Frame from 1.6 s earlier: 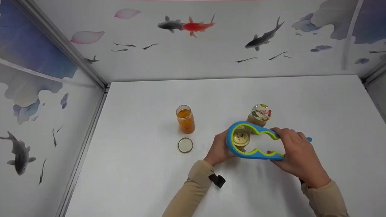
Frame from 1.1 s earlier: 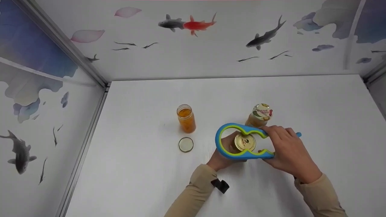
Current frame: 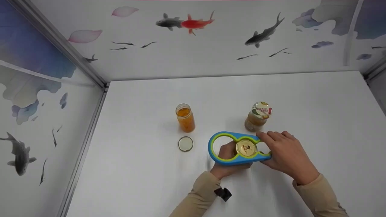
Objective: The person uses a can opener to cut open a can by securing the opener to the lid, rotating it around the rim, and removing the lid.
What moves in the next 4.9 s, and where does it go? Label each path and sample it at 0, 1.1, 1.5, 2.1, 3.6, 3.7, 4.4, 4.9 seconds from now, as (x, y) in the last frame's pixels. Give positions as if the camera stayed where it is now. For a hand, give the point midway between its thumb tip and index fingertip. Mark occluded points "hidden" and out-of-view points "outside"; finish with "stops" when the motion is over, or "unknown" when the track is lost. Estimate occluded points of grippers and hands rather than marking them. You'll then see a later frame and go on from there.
blue and green jar opener: (243, 148) (244, 163) (244, 165) (245, 169) (264, 174) (264, 175) stops
slim glass jar of pale yellow fruit: hidden hidden hidden hidden (229, 143) (227, 140) (225, 126) (227, 118)
gold metal jar lid: (246, 148) (248, 161) (248, 163) (249, 165) (268, 172) stops
right hand: (261, 148) (263, 156) (262, 155) (262, 156) (279, 170) (280, 171) stops

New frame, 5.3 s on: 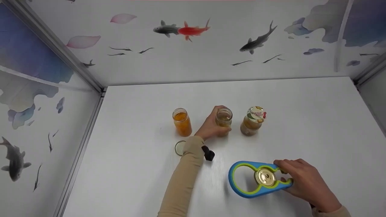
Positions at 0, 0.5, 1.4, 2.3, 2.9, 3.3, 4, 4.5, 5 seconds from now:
blue and green jar opener: (262, 178) (262, 177) (258, 175) (250, 173) (247, 174) (244, 173) (247, 171) (253, 170) (260, 169)
gold metal jar lid: (265, 177) (265, 177) (261, 175) (254, 173) (251, 173) (248, 172) (246, 171) (244, 169) (238, 164)
left hand: (231, 119) (223, 125) (219, 144) (242, 161) (249, 163) (248, 162) (248, 165) (246, 162) (242, 162)
right hand: (277, 176) (276, 177) (273, 175) (265, 172) (262, 170) (260, 170) (260, 171) (266, 171) (274, 172)

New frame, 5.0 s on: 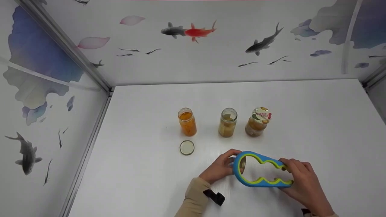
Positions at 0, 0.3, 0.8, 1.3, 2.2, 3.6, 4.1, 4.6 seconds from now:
blue and green jar opener: (265, 171) (268, 172) (269, 174) (269, 175) (269, 177) (276, 177) (279, 177) (281, 177)
gold metal jar lid: (242, 165) (236, 160) (231, 154) (230, 152) (231, 151) (226, 149) stops
left hand: (247, 162) (244, 160) (239, 155) (236, 153) (237, 152) (255, 131) (260, 123) (262, 124)
right hand: (278, 174) (282, 175) (282, 178) (282, 179) (283, 181) (290, 183) (293, 185) (296, 185)

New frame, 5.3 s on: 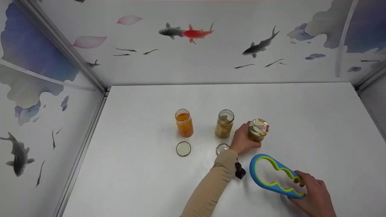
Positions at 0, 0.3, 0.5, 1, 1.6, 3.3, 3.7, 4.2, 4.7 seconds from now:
blue and green jar opener: (278, 177) (278, 173) (277, 165) (273, 154) (267, 154) (265, 176) (269, 179) (283, 177) (287, 180)
wide glass jar with amber contents: (256, 133) (256, 136) (255, 138) (262, 152) (265, 158) hidden (265, 177) (264, 168) (260, 153)
white fruit-patterned jar lid: (259, 127) (258, 129) (259, 132) (267, 147) (271, 156) (270, 173) (273, 176) (287, 174) (291, 177)
left hand: (259, 133) (259, 135) (260, 136) (263, 149) (271, 159) unknown
right hand: (292, 185) (291, 180) (291, 171) (290, 158) (282, 159) (278, 171) (281, 171) (292, 171) (297, 176)

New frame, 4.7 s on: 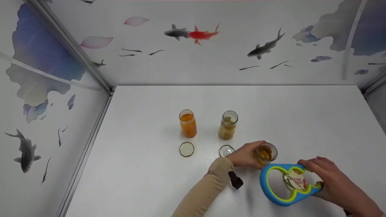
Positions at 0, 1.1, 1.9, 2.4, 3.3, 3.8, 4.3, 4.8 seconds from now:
blue and green jar opener: (291, 183) (288, 182) (288, 181) (285, 180) (279, 174) (276, 173) (272, 171) (271, 172)
wide glass jar with amber contents: (264, 155) (264, 132) (267, 127) stops
white fruit-patterned jar lid: (295, 180) (292, 179) (291, 178) (289, 178) (282, 173) (279, 171) (276, 171) (274, 171)
left hand: (270, 159) (270, 136) (268, 128) (266, 128) (268, 155) (273, 162) stops
right hand: (301, 179) (299, 178) (298, 178) (296, 179) (289, 174) (286, 172) (281, 170) (278, 172)

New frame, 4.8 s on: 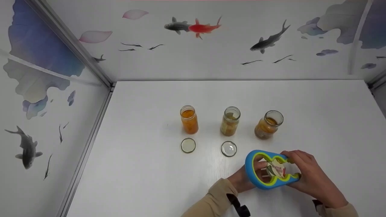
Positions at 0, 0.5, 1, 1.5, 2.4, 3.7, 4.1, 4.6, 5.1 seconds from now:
blue and green jar opener: (273, 169) (273, 171) (280, 172) (290, 173) (303, 175) (312, 160) (309, 155) (305, 147) (300, 144)
white fruit-patterned jar lid: (276, 168) (275, 170) (275, 173) (276, 169) (271, 159) (272, 154) (269, 153) stops
left hand: (273, 157) (274, 161) (275, 163) (278, 166) (277, 160) (274, 152) (262, 150) (238, 148) (219, 149)
right hand: (281, 169) (282, 170) (289, 173) (300, 176) (316, 181) (328, 175) (327, 170) (322, 162) (316, 158)

